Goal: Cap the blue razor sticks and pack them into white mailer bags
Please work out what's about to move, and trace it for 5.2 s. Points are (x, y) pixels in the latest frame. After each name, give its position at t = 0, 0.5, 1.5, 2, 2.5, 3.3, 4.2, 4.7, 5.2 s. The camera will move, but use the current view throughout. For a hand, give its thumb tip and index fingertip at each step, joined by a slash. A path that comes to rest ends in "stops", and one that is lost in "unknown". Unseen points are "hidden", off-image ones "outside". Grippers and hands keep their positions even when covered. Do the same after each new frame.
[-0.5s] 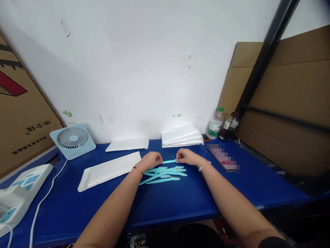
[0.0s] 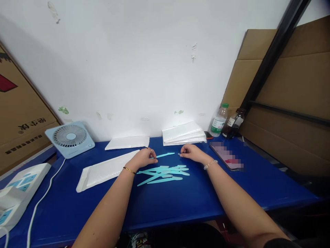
left hand: (157, 163)/(154, 159) (161, 163)/(159, 164) (163, 162)/(162, 164) (167, 169)/(164, 168) (164, 162)/(161, 162) (162, 161)/(159, 160) (158, 160)/(156, 157) (164, 171)/(160, 170) (163, 172)/(162, 165)
right hand: (180, 156)/(182, 155) (172, 161)/(173, 163) (181, 161)/(182, 161) (176, 169)/(177, 167) (183, 165)/(184, 162) (184, 172)/(185, 168) (181, 159)/(182, 159) (167, 171)/(171, 171) (175, 165)/(177, 163)

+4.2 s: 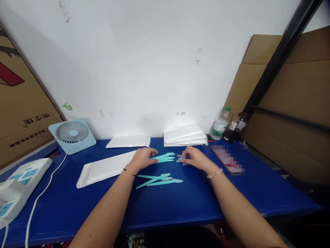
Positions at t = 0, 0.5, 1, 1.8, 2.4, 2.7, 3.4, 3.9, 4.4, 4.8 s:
blue razor stick: hidden hidden hidden hidden hidden hidden hidden (163, 166) (167, 162) (172, 165)
blue razor stick: hidden hidden hidden hidden (163, 167) (162, 167) (171, 168) (171, 172) stops
left hand: (159, 161)/(157, 157) (165, 172)/(160, 170) (164, 173)/(163, 166) (169, 185)/(166, 176) (164, 162)/(162, 164) (163, 159)/(161, 161) (166, 168)/(163, 167) (157, 166)/(158, 168) (163, 163)/(164, 165) (169, 167)/(170, 168)
right hand: (182, 160)/(183, 160) (168, 172)/(172, 172) (176, 166)/(178, 164) (185, 157)/(185, 159) (180, 157)/(178, 160) (183, 153)/(183, 156) (184, 160)/(182, 161) (192, 166)/(189, 166) (185, 165)/(183, 164) (183, 168)/(180, 168)

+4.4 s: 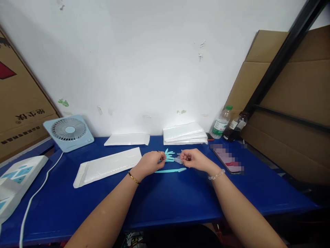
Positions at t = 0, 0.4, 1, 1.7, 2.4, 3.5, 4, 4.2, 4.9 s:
blue razor stick: (167, 161) (172, 164) (165, 182) stops
left hand: (163, 162)/(163, 163) (169, 165)/(169, 167) (161, 162)/(161, 161) (165, 155)/(164, 157) (165, 155)/(164, 157) (166, 160)/(168, 160) (169, 162)/(171, 159) (168, 162)/(166, 160) (160, 154)/(159, 156)
right hand: (185, 163)/(183, 163) (183, 167)/(180, 167) (180, 162)/(179, 162) (181, 156)/(179, 158) (187, 163)/(185, 162) (179, 157)/(176, 158) (177, 160)/(176, 160) (185, 154)/(183, 153) (185, 156)/(185, 157)

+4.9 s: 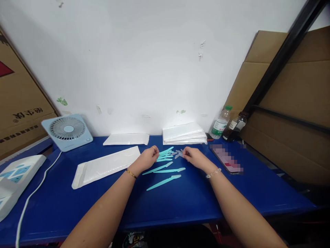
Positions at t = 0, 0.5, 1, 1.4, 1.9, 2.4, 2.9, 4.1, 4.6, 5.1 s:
left hand: (159, 154)/(158, 156) (162, 153)/(161, 159) (165, 155)/(162, 162) (162, 162)/(161, 161) (160, 161)/(158, 163) (165, 165)/(162, 166) (159, 159)/(158, 159) (159, 161)/(158, 162) stops
right hand: (184, 156)/(184, 157) (182, 151)/(181, 152) (179, 157)/(178, 157) (180, 157)/(178, 157) (179, 156)/(179, 160) (176, 161)/(176, 164) (177, 155)/(175, 153) (179, 166)/(180, 165) (179, 158)/(178, 157) (180, 154)/(178, 153)

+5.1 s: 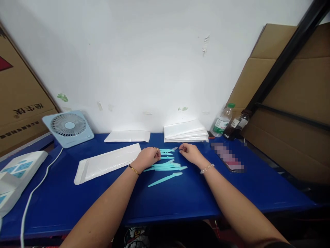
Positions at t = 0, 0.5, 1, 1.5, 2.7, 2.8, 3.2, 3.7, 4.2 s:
clear plastic razor caps: (175, 149) (178, 156) (182, 152) (185, 147) hidden hidden hidden (182, 151) (184, 154)
right hand: (181, 152)/(179, 150) (180, 156)/(181, 157) (180, 154)/(179, 155) (188, 151)/(188, 151) (178, 156)/(176, 157) (179, 156)/(178, 157) (179, 156)/(176, 156) (185, 152)/(184, 152) (186, 151)/(183, 151)

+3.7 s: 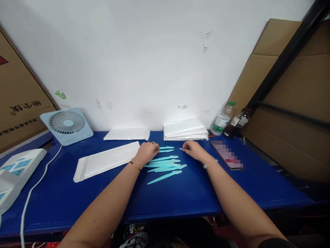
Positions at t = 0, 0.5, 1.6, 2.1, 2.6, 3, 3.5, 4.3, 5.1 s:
white bubble mailer bag: (107, 161) (107, 161) (107, 161) (107, 161) (107, 161) (107, 161) (107, 159) (151, 152) (174, 165)
bunch of blue razor sticks: (164, 165) (164, 165) (164, 165) (170, 164) (169, 161) (191, 159) (196, 161) (204, 160) (218, 161)
blue razor stick: (165, 147) (165, 147) (164, 147) (196, 145) (232, 144) (242, 153) stops
left hand: (158, 151)/(158, 152) (159, 151)/(158, 154) (164, 158)/(162, 158) (166, 168)/(165, 161) (164, 164)/(165, 159) (191, 170)/(195, 156) (124, 162)/(123, 142) (136, 140)/(128, 135) (177, 169)/(181, 142)
right hand: (185, 149)/(184, 149) (185, 149)/(183, 149) (169, 147)/(167, 145) (199, 147)/(200, 148) (228, 144)/(230, 144) (178, 156)/(174, 154) (185, 152)/(182, 151) (180, 155)/(181, 157) (196, 156)/(196, 154)

